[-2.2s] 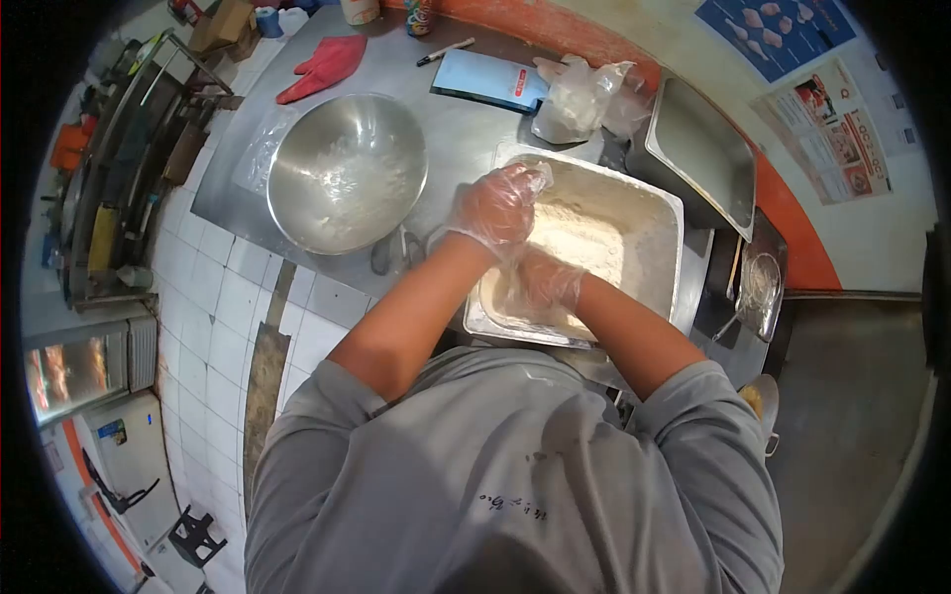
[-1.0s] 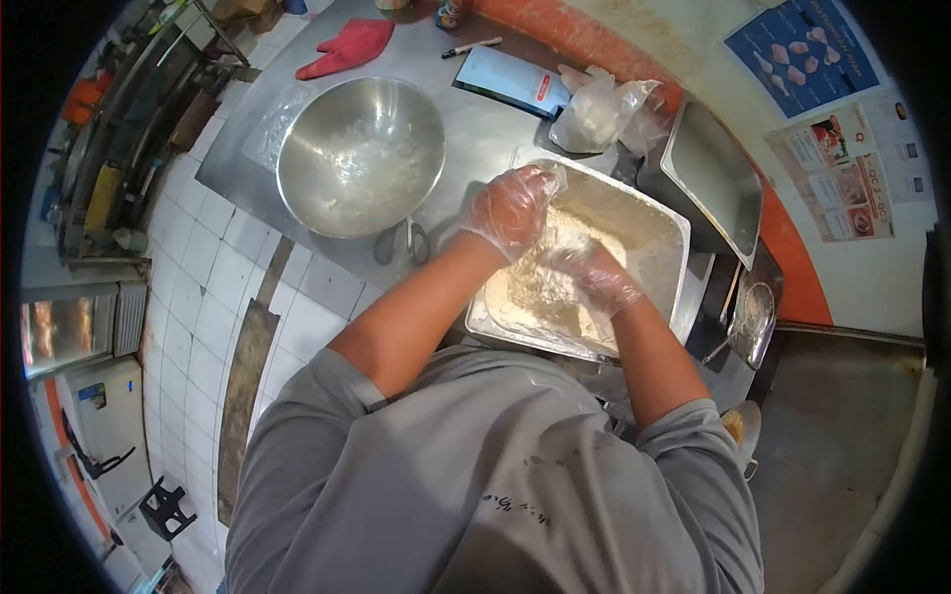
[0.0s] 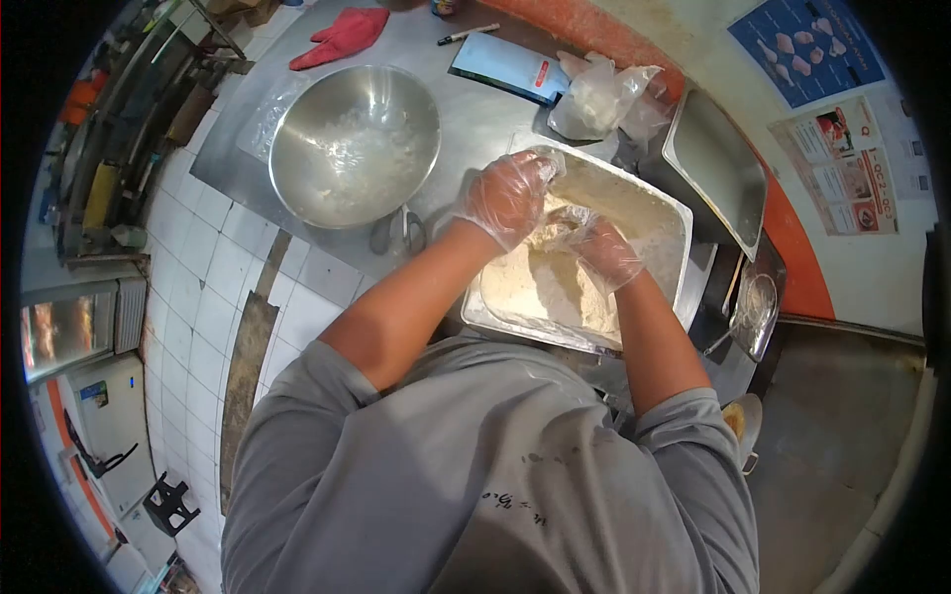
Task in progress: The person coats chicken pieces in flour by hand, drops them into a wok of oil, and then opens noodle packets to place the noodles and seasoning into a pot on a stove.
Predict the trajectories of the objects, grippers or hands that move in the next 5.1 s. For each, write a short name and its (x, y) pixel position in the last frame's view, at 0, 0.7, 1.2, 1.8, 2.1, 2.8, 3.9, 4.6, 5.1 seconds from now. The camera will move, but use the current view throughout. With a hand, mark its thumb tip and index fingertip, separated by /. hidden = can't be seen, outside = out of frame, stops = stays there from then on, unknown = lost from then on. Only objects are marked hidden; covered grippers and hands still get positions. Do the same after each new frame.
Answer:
right hand: (547, 244)/(542, 224) (552, 261)/(538, 239) (555, 306)/(559, 301) (540, 256)/(539, 240) (521, 268)/(526, 259) (578, 248)/(580, 247) (522, 240)/(530, 233) (515, 246)/(513, 228) (537, 233)/(533, 233)

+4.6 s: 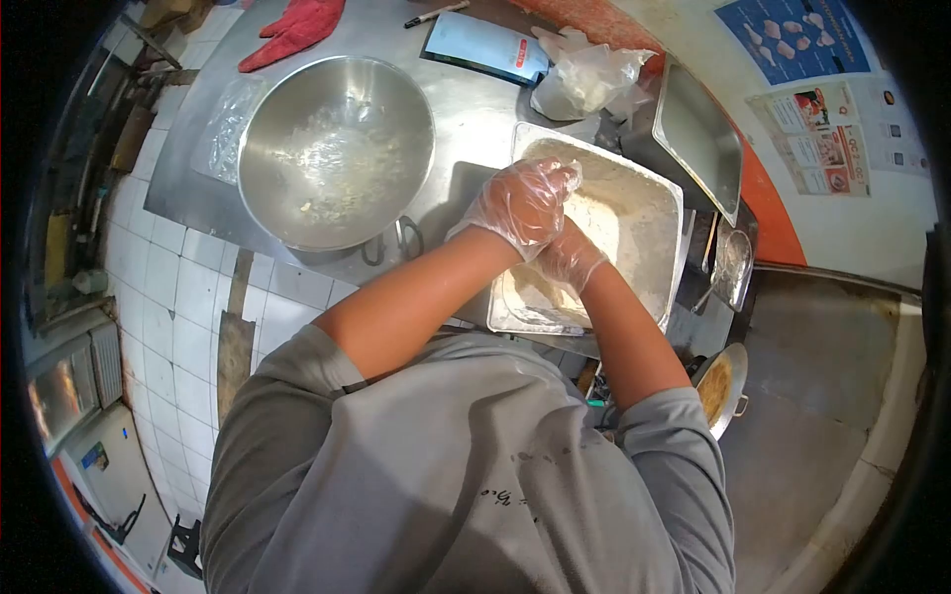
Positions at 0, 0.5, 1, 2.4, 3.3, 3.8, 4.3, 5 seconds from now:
rectangular steel flour pan: (591, 233) (598, 237) (603, 253) (593, 243) (593, 243) (606, 257) (761, 385) (761, 385)
left hand: (553, 200)/(568, 175) (556, 195)/(568, 176) (546, 189)/(562, 177) (600, 196)/(581, 183) (634, 320)/(650, 269) (674, 440)/(710, 357) (729, 499)/(809, 400) outside
right hand: (514, 237)/(508, 218) (538, 224)/(532, 223) (744, 341)/(741, 340) (635, 333)/(650, 291) (669, 275)/(670, 281) (676, 285)/(702, 245) (751, 377)/(725, 298) outside

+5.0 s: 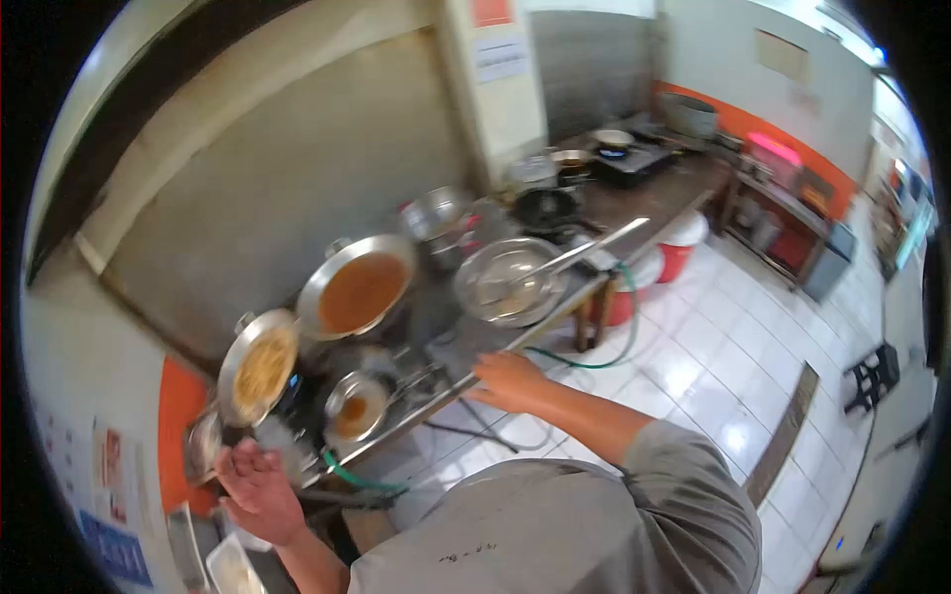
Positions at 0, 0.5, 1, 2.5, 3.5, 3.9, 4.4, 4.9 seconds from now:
left hand: (222, 496)/(221, 447) (610, 290)/(608, 281) (733, 176)/(734, 174) (646, 178)/(642, 183) (767, 131)/(768, 131) (771, 121)/(773, 120) stops
right hand: (470, 398)/(481, 376) (720, 316)/(728, 305) (770, 401)/(778, 411) (778, 191)/(781, 197) (776, 138)/(773, 141) (769, 137)/(769, 135) (764, 138)/(763, 135) (786, 146)/(786, 148)

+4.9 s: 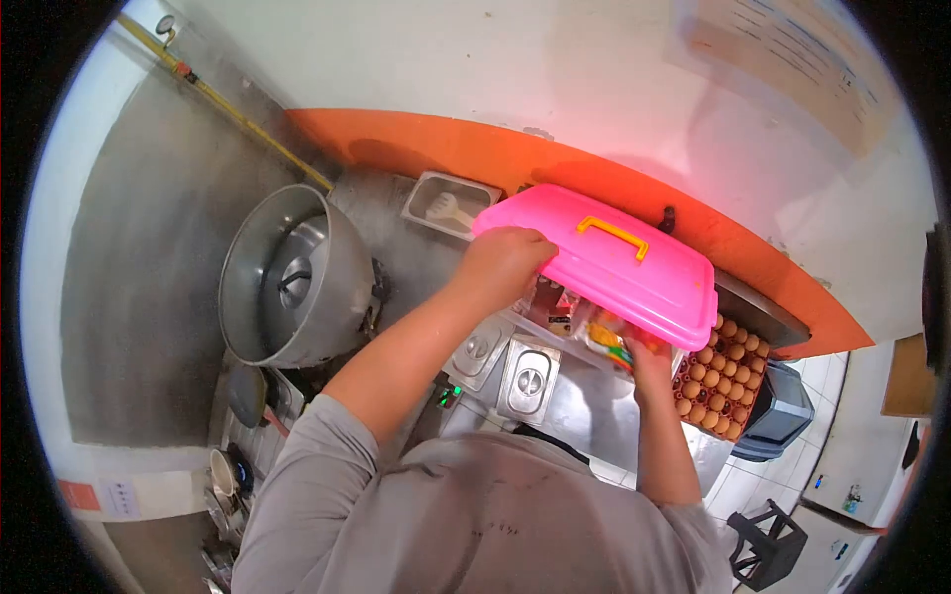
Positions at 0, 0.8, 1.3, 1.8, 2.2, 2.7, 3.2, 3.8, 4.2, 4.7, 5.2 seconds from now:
pink lid with yellow handle: (602, 260) (589, 302) stops
instant noodle packet: hidden (395, 400) outside outside outside outside outside outside outside outside outside
instant noodle packet: (609, 339) (452, 404) (376, 487) (312, 523) stops
left hand: (534, 269)/(548, 255) (390, 425)/(400, 404) outside outside outside outside outside outside outside outside outside
right hand: (628, 333)/(638, 317) (416, 421)/(429, 380) (348, 508)/(350, 503) outside outside outside outside outside outside outside outside

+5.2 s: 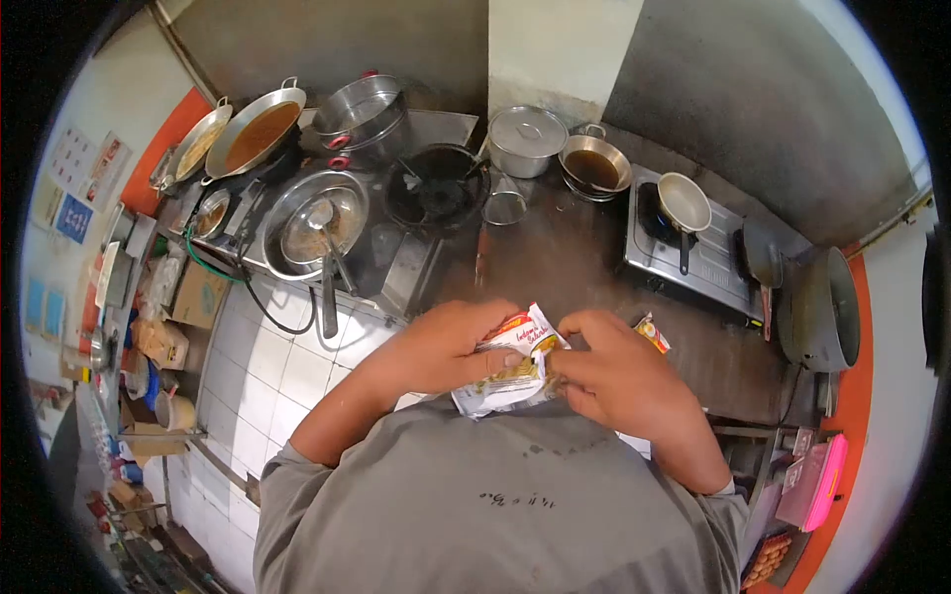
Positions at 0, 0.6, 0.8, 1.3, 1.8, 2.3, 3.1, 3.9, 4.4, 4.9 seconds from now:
instant noodle packet: (511, 364) (511, 365) (520, 375) (529, 389) (552, 391) (663, 298) (683, 198) (699, 177) (697, 170) (707, 166)
yellow dried noodle block: (541, 353) (527, 372) (541, 379) (551, 385) (569, 389) (680, 301) (696, 189) (709, 172) (707, 169) (719, 163)
left hand: (517, 358)/(521, 325) (495, 348)/(507, 331) (526, 352)/(532, 338) (525, 383)/(536, 356) (544, 397)/(561, 365) (648, 296)/(649, 281) (677, 172)/(669, 174) (690, 157)/(685, 161) (689, 161)/(687, 163) (695, 153)/(687, 158)
right hand: (569, 388)/(565, 372) (569, 426)/(573, 404) (567, 384)/(573, 361) (573, 382)/(577, 369) (595, 370)/(598, 366) (708, 293)/(707, 289) (701, 198)/(697, 185) (711, 180)/(713, 169) (711, 177)/(712, 165) (728, 167)/(725, 158)

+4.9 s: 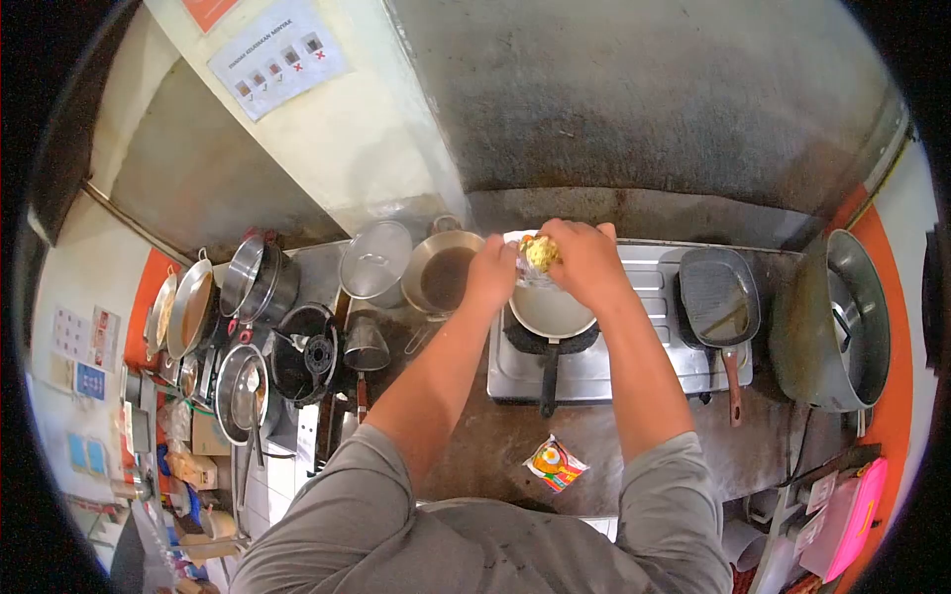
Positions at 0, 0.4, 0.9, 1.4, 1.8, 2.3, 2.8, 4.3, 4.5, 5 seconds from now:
instant noodle packet: (528, 261) (526, 261) (520, 278) (531, 270) (530, 286) (521, 271) (472, 328) (365, 458) stops
instant noodle packet: (554, 465) (554, 465) (554, 465) (554, 465) (554, 465) (554, 465) (554, 465) (361, 502) (350, 512) (332, 536)
yellow dried noodle block: (541, 252) (544, 253) (537, 270) (543, 270) (534, 269) (552, 231) (550, 297) stops
left hand: (510, 244)/(508, 253) (502, 254)/(506, 251) (507, 251)/(510, 254) (517, 248)/(525, 259) (513, 254)/(522, 260) (494, 255)/(500, 255) (437, 315)/(448, 313) (234, 530)/(227, 527) (227, 548)/(219, 543) (211, 561)/(205, 552)
right hand: (552, 256)/(545, 242) (560, 257)/(554, 236) (551, 274)/(536, 258) (554, 270)/(536, 260) (546, 264)/(527, 254) (574, 233)/(565, 217) (586, 285)/(582, 248) (271, 542)/(255, 522) (247, 544)/(230, 536) (211, 551)/(207, 549)

